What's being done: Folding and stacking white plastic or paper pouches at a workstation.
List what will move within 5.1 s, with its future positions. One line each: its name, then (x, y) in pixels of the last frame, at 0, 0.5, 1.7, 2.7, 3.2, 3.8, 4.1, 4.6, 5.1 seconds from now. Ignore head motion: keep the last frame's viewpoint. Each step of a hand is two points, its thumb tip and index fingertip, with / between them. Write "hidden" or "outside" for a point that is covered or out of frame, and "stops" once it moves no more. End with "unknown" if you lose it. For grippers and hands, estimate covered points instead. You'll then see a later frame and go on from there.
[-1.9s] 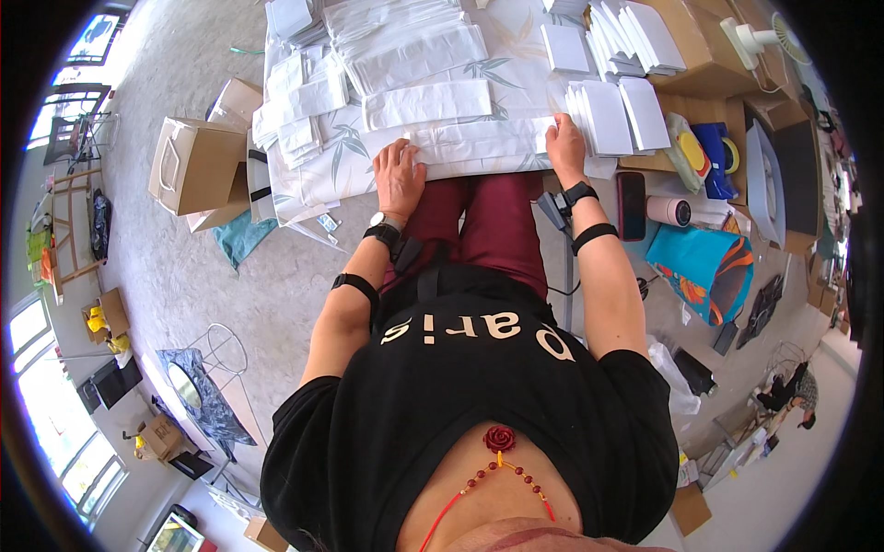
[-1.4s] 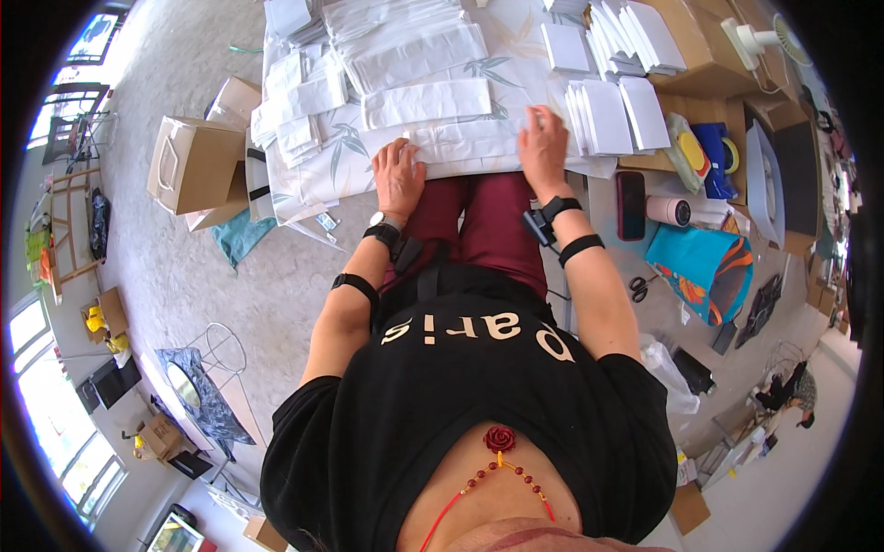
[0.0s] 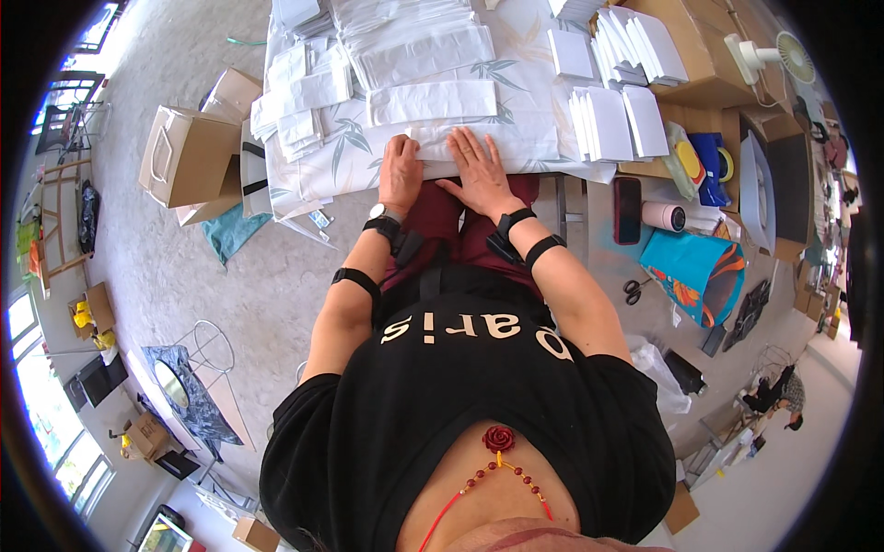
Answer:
left hand: (414, 160)/(416, 147) (408, 162)/(410, 146) (377, 148)/(377, 147) (396, 143)/(411, 135) (434, 131)/(438, 141) (447, 141)/(438, 143) (457, 166)/(443, 131) (460, 186)/(448, 139) (442, 151)/(445, 129)
right hand: (440, 182)/(451, 136) (431, 182)/(443, 134) (436, 154)/(432, 136) (432, 162)/(428, 132) (489, 132)/(492, 123) (490, 143)/(498, 128) (490, 142)/(496, 127) (456, 167)/(459, 134) (451, 179)/(462, 137)

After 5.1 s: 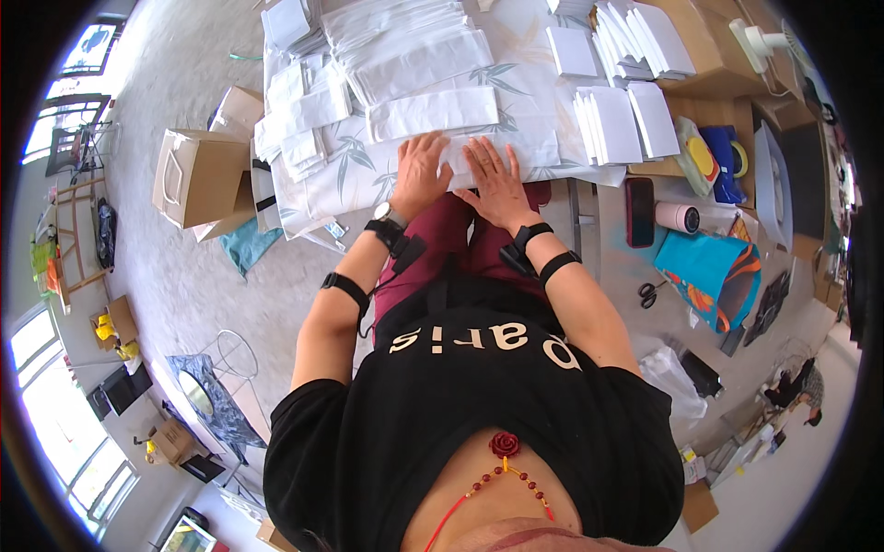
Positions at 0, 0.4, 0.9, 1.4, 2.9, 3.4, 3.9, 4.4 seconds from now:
thin white plastic pouch: (432, 112) (431, 112) (431, 114) (434, 110) (293, 104) (407, 163) (415, 162) (417, 161)
left hand: (446, 163)/(447, 140) (469, 125)/(468, 118) (469, 116)/(464, 114) (466, 110)/(460, 109) (299, 122)/(300, 112) (436, 154)/(434, 153) (445, 157)/(442, 155) (429, 148)/(425, 145)
right hand: (458, 191)/(466, 147) (458, 192)/(468, 147) (460, 194)/(467, 149) (457, 190)/(467, 147) (457, 188)/(468, 145) (458, 172)/(463, 150) (455, 163)/(460, 157) (465, 161)/(467, 158)

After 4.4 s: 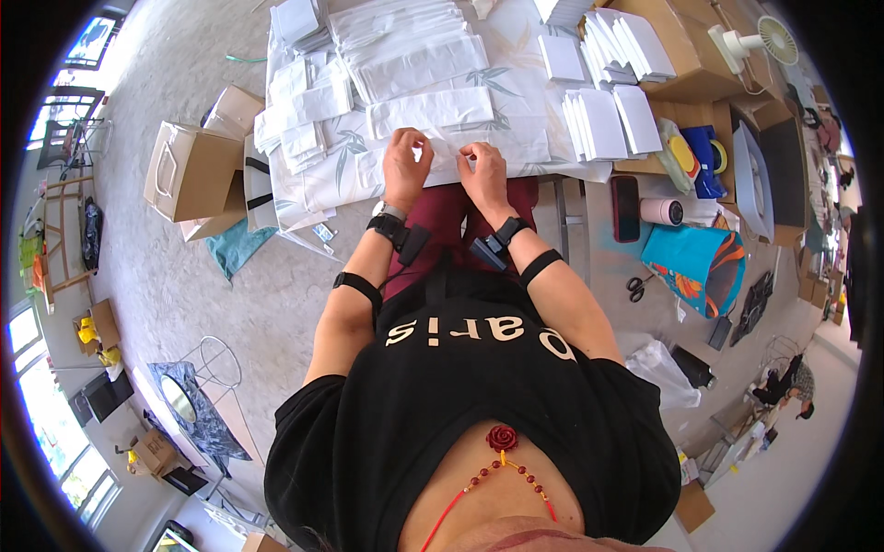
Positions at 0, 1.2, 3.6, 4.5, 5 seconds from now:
left hand: (427, 144)/(423, 141) (375, 177)/(342, 156) (372, 166)/(343, 152) (479, 169)/(482, 123) (479, 156)/(479, 136)
right hand: (460, 158)/(462, 155) (479, 160)/(490, 149) (502, 160)/(508, 146) (539, 153)/(555, 140) (541, 149)/(550, 138)

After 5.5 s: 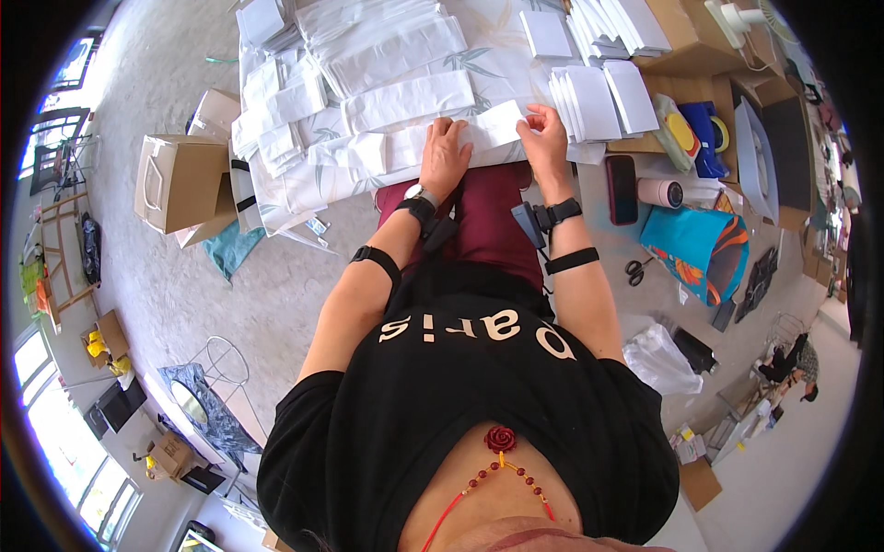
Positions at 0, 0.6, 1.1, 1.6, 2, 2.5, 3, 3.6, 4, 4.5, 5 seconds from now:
thin white plastic pouch: (481, 130) (443, 137) (441, 136) (441, 138) (442, 138) (438, 137) (421, 141) stops
thin white plastic pouch: (387, 150) (387, 150) (387, 150) (387, 150) (387, 150) (387, 150) (372, 156) (338, 167) (321, 171) (304, 178) (295, 178)
left hand: (469, 147)/(466, 124) (422, 121)/(430, 129) (419, 136)/(415, 143) (420, 138)/(416, 148) (420, 138)/(415, 147) (415, 143)/(409, 150) (325, 159)/(299, 164) (319, 145)/(317, 152) (324, 137)/(319, 144) (324, 140)/(319, 148) (334, 135)/(325, 132)
right hand: (519, 123)/(529, 108) (435, 148)/(439, 124) (483, 131)/(484, 122) (468, 136)/(466, 123) (472, 136)/(471, 121) (469, 146)/(464, 123) (472, 146)/(466, 121) (475, 144)/(469, 119) (446, 158)/(433, 111) (438, 159)/(415, 110) (402, 150)/(405, 106)

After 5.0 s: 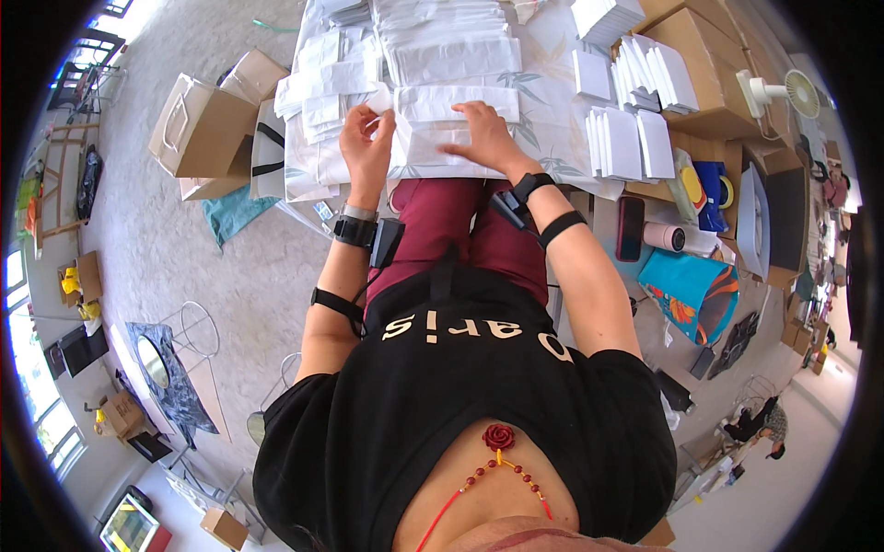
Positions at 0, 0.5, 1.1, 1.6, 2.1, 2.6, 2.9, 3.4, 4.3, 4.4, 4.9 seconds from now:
thin white plastic pouch: (392, 121) (448, 105) (502, 143) (500, 147) (497, 149) (497, 148) (497, 149) (496, 149) (488, 150) stops
left hand: (390, 114)/(382, 109) (457, 137)/(419, 96) (432, 162)/(428, 145) (431, 160)/(429, 148) (430, 160)/(427, 149) (431, 160)/(427, 148) (432, 160)/(427, 148) (432, 162)/(427, 144) (424, 155)/(417, 147) (417, 151)/(409, 147) (428, 142)/(429, 135)
right hand: (444, 147)/(456, 108) (471, 89)/(473, 84) (564, 132)/(561, 129) (564, 147)/(566, 143) (560, 156)/(568, 146) (561, 151)/(568, 145) (561, 153)/(568, 147) (556, 156)/(572, 141) (461, 155)/(459, 141) (460, 157)/(457, 139) (454, 162)/(454, 135)

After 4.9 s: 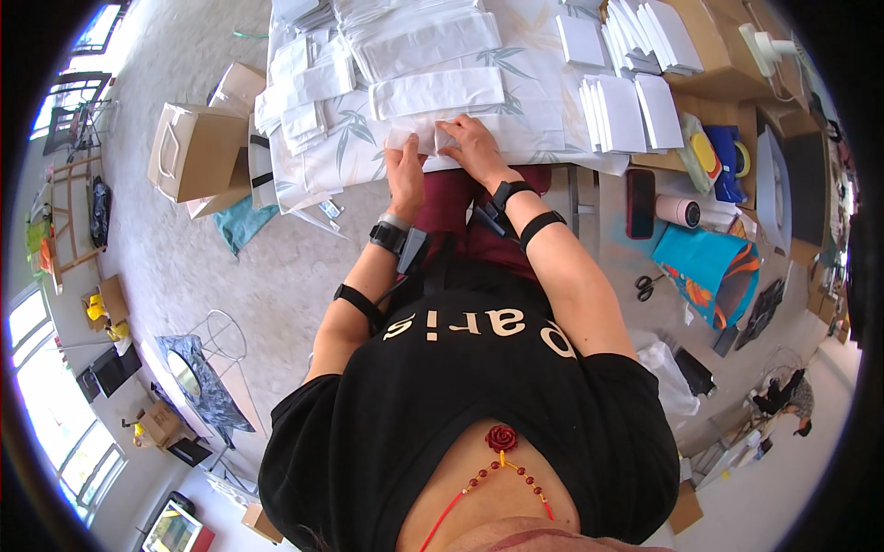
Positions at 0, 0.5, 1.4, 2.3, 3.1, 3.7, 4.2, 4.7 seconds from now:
thin white plastic pouch: (437, 91) (437, 91) (437, 91) (437, 91) (435, 92) (434, 93) (444, 86) (331, 78)
left hand: (411, 137)/(412, 129) (422, 131)/(424, 123) (423, 136)/(413, 117) (469, 176)/(446, 131) (471, 98)/(469, 90) (468, 92)/(464, 90) (424, 67)/(427, 69) (349, 79)/(345, 71)
right hand: (442, 152)/(438, 125) (443, 152)/(439, 120) (496, 133)/(503, 117) (500, 134)/(508, 116) (475, 140)/(477, 135) stops

